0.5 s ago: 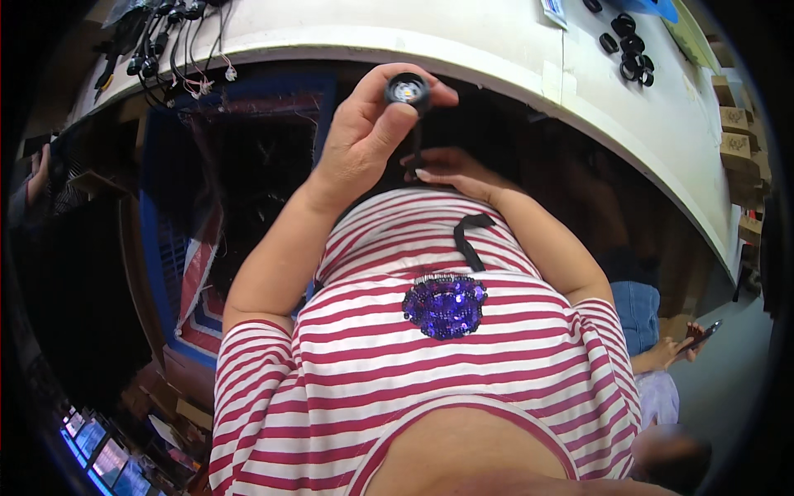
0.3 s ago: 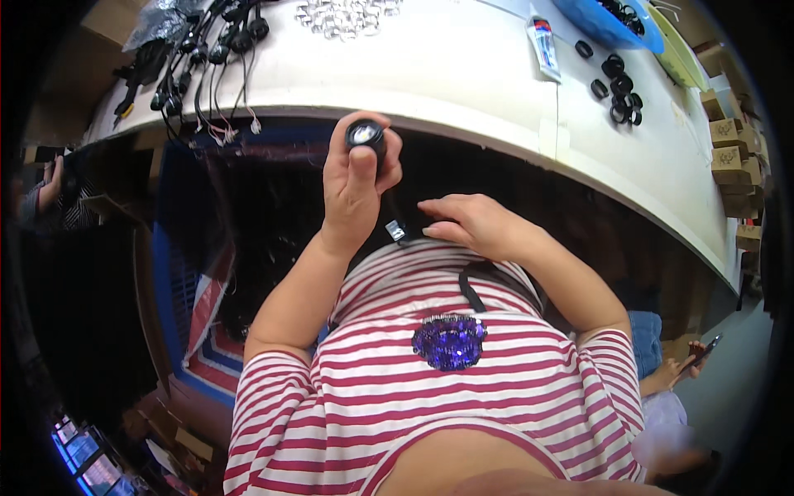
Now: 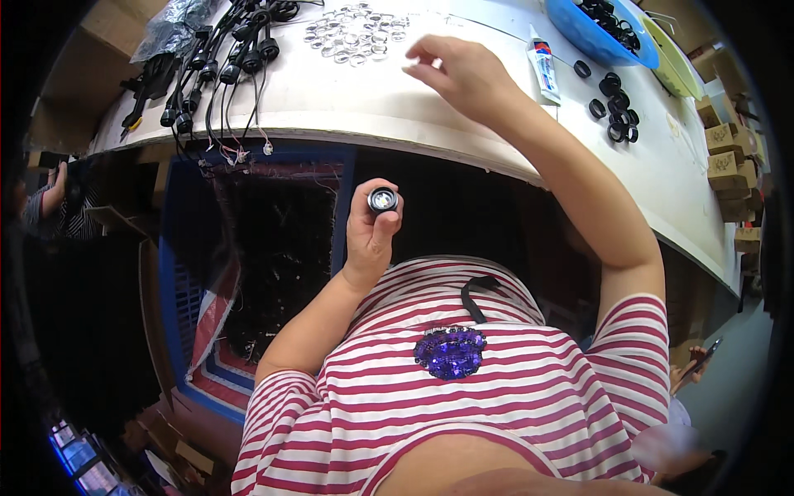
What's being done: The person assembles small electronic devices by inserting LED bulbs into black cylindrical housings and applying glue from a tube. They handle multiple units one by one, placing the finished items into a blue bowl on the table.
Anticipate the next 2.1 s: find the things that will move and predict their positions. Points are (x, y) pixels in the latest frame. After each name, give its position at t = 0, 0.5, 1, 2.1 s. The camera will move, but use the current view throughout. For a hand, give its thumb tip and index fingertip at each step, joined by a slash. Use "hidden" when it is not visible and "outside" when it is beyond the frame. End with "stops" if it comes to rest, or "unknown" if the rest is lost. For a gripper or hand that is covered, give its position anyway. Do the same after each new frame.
black cylindrical LED housing with cable: (382, 202) (397, 208) (425, 167) (479, 183)
clear round lens: hidden hidden (481, 121) (482, 178)
left hand: (390, 216)/(392, 188) (392, 227)/(408, 204) (418, 197)/(443, 165) (485, 199)/(486, 181)
right hand: (411, 69)/(420, 61) (414, 64)/(422, 53) (496, 126)/(492, 109) (556, 144)/(551, 114)

